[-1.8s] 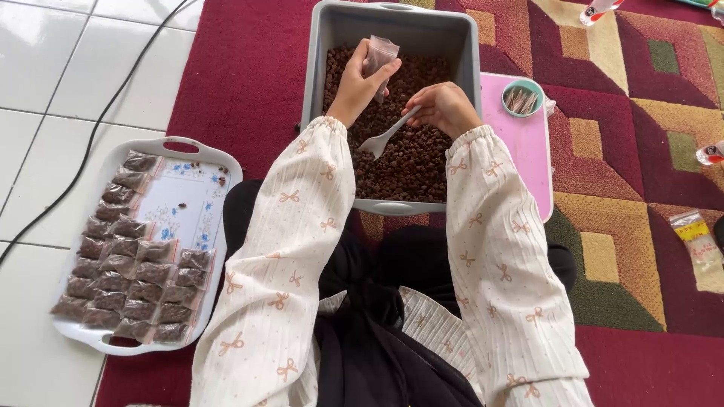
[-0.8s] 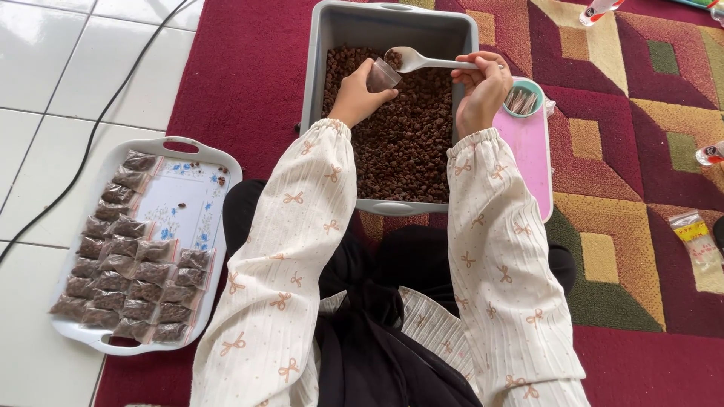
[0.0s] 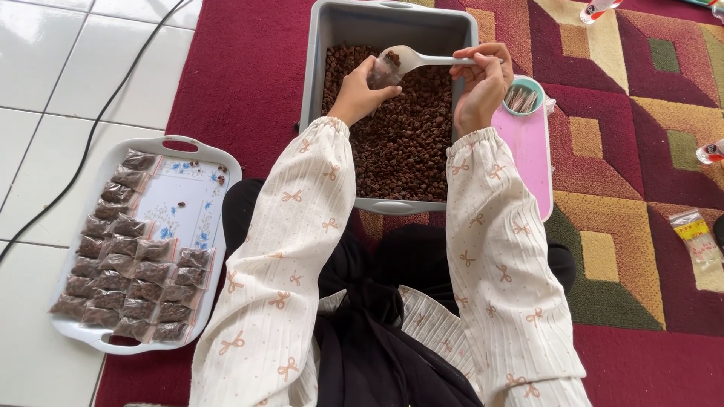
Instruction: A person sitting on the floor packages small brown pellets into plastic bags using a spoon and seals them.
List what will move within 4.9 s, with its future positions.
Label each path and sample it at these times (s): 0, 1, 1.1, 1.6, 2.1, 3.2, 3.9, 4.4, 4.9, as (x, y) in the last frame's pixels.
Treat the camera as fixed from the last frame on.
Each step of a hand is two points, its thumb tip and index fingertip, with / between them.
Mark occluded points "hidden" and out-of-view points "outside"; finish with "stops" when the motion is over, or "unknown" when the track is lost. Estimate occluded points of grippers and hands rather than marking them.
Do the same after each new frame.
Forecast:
white plastic spoon: (436, 60) (450, 56) (450, 60) (393, 99) stops
small clear zip bag: (382, 75) (386, 76) (385, 72) (394, 73) (397, 81) (411, 88) (569, 175) (548, 166) (516, 159)
left hand: (400, 93)/(386, 74) (387, 79)/(389, 77) (386, 80)/(389, 69) (401, 89)/(392, 70) (402, 89)/(397, 71) (412, 75)/(411, 66) (551, 169)/(554, 159) (522, 159)/(521, 161) (494, 157)/(496, 155)
right hand: (479, 57)/(478, 50) (498, 58)/(497, 53) (497, 59)/(495, 55) (422, 71)/(425, 69) (418, 64)/(421, 67) (415, 69)/(417, 70) (559, 167)/(562, 164) (528, 158)/(530, 158) (512, 131)/(515, 123)

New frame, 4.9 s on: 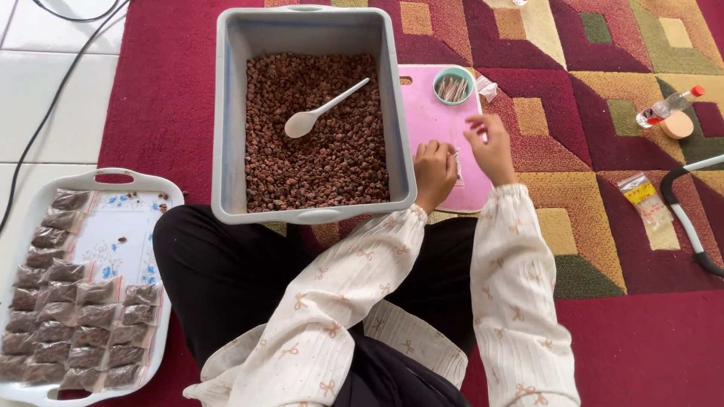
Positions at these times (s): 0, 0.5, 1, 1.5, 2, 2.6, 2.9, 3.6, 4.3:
white plastic spoon: (324, 109) (324, 109) (324, 109) (324, 109) (324, 109) hidden hidden (355, 120) (365, 103)
small clear zip bag: hidden hidden (468, 89) (473, 85) (471, 64) (344, 116) (341, 116) (327, 110) (320, 108)
left hand: (451, 158)/(452, 156) (445, 145)/(447, 125) (450, 147)/(451, 124) (457, 154)/(457, 126) (460, 127)/(457, 95) (360, 132)/(342, 111) (352, 133)/(335, 113) (344, 121)/(320, 105) (337, 117)/(312, 95)
right hand: (465, 130)/(466, 121) (452, 113)/(449, 109) (459, 94)/(460, 90) (486, 88)/(479, 83) (510, 93)/(494, 69) (374, 115)/(358, 109) (370, 114)/(353, 110) (366, 128)/(364, 120) (394, 105)/(390, 101)

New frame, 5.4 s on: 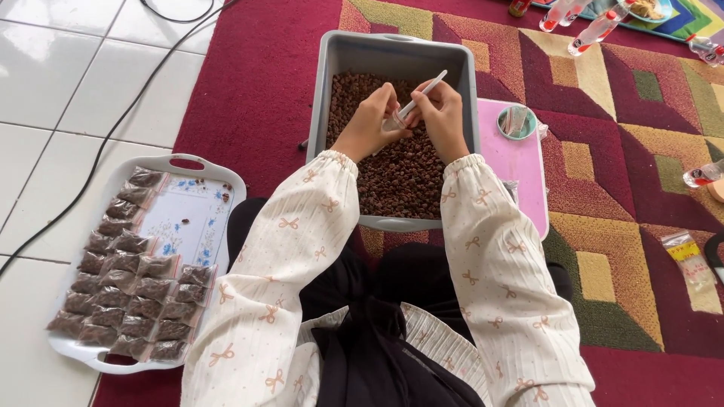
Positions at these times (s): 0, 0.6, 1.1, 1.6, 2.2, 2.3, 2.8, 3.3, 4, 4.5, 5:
white plastic spoon: (413, 104) (436, 91) (411, 103) (405, 125) (418, 116) (418, 119) (421, 123) (426, 104) (407, 119) (411, 124) (418, 118)
left hand: (408, 136)/(393, 110) (394, 136)/(385, 116) (395, 134)/(382, 116) (397, 135)/(387, 116) (394, 132)/(387, 116) (395, 131)/(387, 114) (395, 128)/(386, 113) stops
right hand: (415, 95)/(415, 93) (457, 77)/(452, 75) (417, 97)/(410, 99) (409, 113)/(402, 121) (421, 106)/(419, 112) (421, 107)/(418, 116) (424, 108)/(418, 118) (437, 93)/(429, 97) (415, 109)/(409, 113) (414, 113)/(409, 119) (431, 104)/(424, 109)

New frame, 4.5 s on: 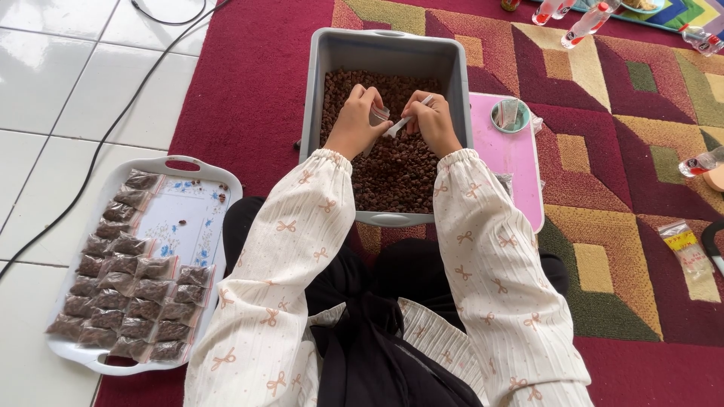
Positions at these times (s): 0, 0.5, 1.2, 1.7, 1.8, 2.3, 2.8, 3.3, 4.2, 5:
white plastic spoon: (404, 121) (411, 115) (408, 122) (424, 98) (422, 100) (431, 91) (402, 129) (403, 132) (420, 99) (404, 133)
left hand: (388, 124)/(379, 110) (389, 123)/(380, 109) (381, 117)/(372, 103) (372, 124)/(367, 97) stops
right hand: (407, 110)/(402, 116) (424, 101)/(417, 106) (423, 107)/(418, 112) (449, 85)/(444, 88) (444, 87)/(438, 91) (456, 83)/(450, 84) (411, 114)/(410, 119) (415, 116)/(412, 122) (442, 84)/(436, 89) (414, 116)/(412, 121)

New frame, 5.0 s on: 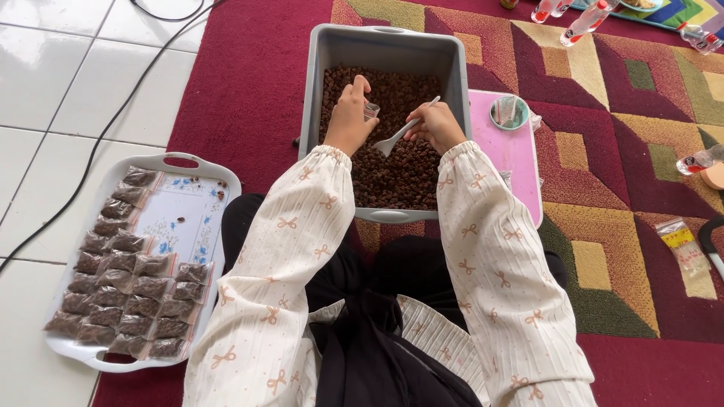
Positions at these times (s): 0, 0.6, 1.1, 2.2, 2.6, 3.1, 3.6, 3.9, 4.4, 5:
white plastic spoon: (404, 130) (425, 98) (426, 95) (421, 97) (427, 95) (403, 107) (397, 126) (399, 129) (405, 122) (400, 131)
right hand: (414, 113)/(412, 118) (448, 85)/(443, 89) (451, 82)/(444, 87) (445, 82)/(440, 85) (452, 84)/(445, 86) (412, 99)/(407, 101) (405, 110)/(402, 117) (406, 114)/(403, 122) (416, 103)/(412, 109) (406, 113)/(405, 120)

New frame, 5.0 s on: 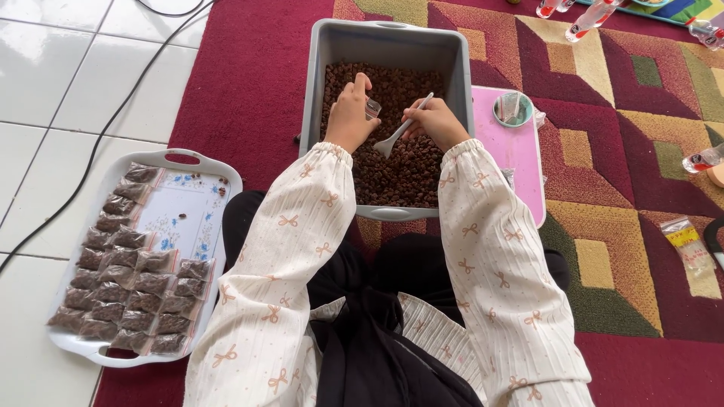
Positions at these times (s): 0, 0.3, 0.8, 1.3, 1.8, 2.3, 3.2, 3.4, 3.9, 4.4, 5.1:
white plastic spoon: (402, 129) (405, 130) (425, 99) (425, 94) (421, 96) (420, 96) (437, 85) (431, 85) (396, 126) (412, 104) (426, 85)
small clear zip bag: (372, 110) (372, 110) (371, 110) (373, 113) (374, 118) (371, 120) (376, 109) (374, 102) (369, 94) (364, 96) (376, 105)
left hand: (371, 124)/(369, 90) (371, 124)/(369, 90) (369, 125)/(367, 89) (373, 129)/(373, 90) (374, 137)/(367, 97) (356, 131)/(362, 123) (369, 113)/(368, 107) (383, 115)/(368, 102) (386, 102)/(365, 95) (378, 105)/(361, 86) (375, 127)/(373, 95)
right hand: (408, 111)/(406, 118) (412, 110)/(410, 119) (448, 81)/(442, 87) (450, 76)/(445, 82) (444, 76)/(438, 84) (444, 77)/(438, 84) (457, 73)/(452, 77) (445, 75)/(440, 78) (409, 107)/(407, 112) (432, 90)/(426, 93) (451, 76)/(448, 74)

